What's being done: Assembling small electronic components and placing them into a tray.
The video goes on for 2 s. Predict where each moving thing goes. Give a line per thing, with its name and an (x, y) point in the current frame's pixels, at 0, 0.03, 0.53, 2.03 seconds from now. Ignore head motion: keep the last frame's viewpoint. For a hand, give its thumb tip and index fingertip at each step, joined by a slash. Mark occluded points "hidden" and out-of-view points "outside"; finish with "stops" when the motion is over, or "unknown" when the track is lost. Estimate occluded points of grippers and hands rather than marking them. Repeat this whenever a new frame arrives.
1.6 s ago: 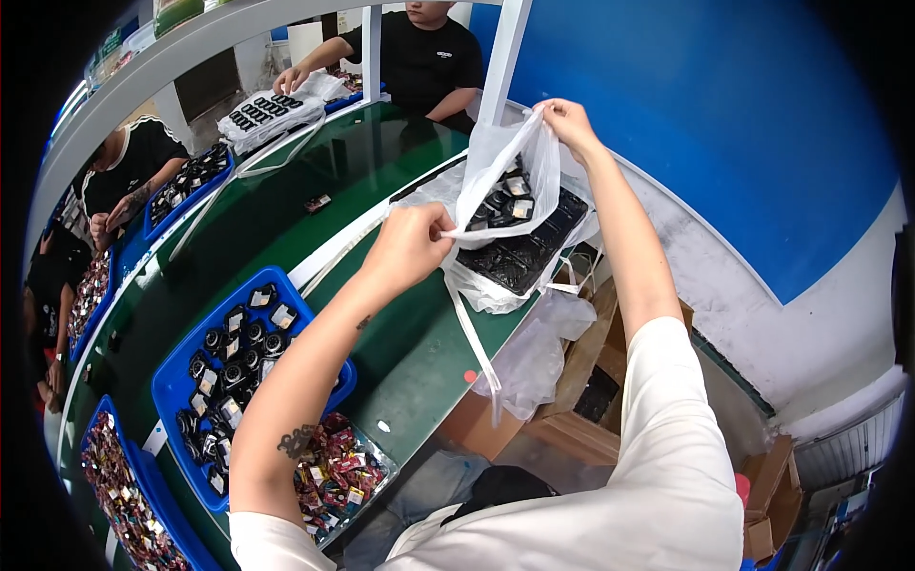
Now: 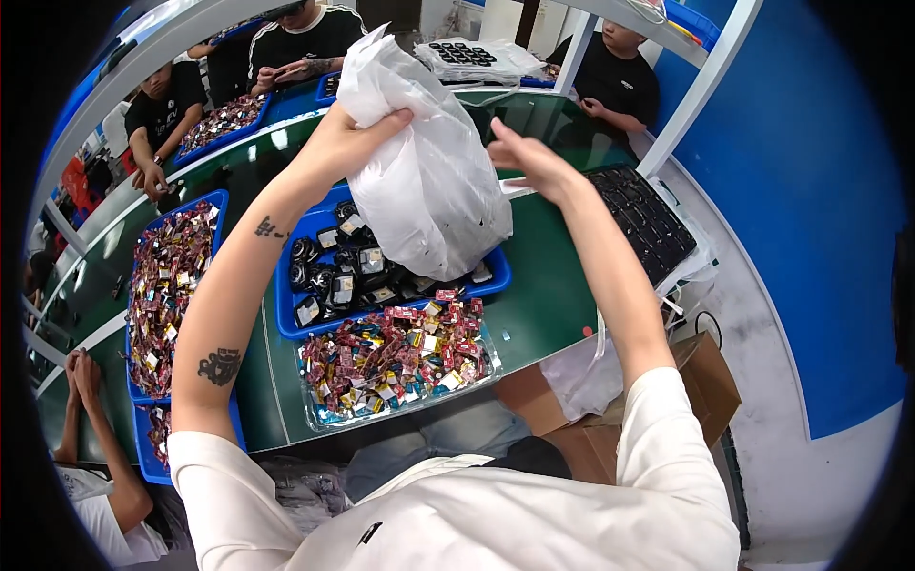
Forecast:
translucent white plastic bag: (425, 164) (424, 167) (386, 125) (646, 347)
left hand: (411, 115)/(412, 106) (408, 116)/(409, 106) (339, 97)/(338, 84) (499, 469)/(511, 457)
right hand: (486, 125)/(489, 134) (477, 136)/(476, 145) (457, 28)/(447, 37) (617, 367)/(636, 364)

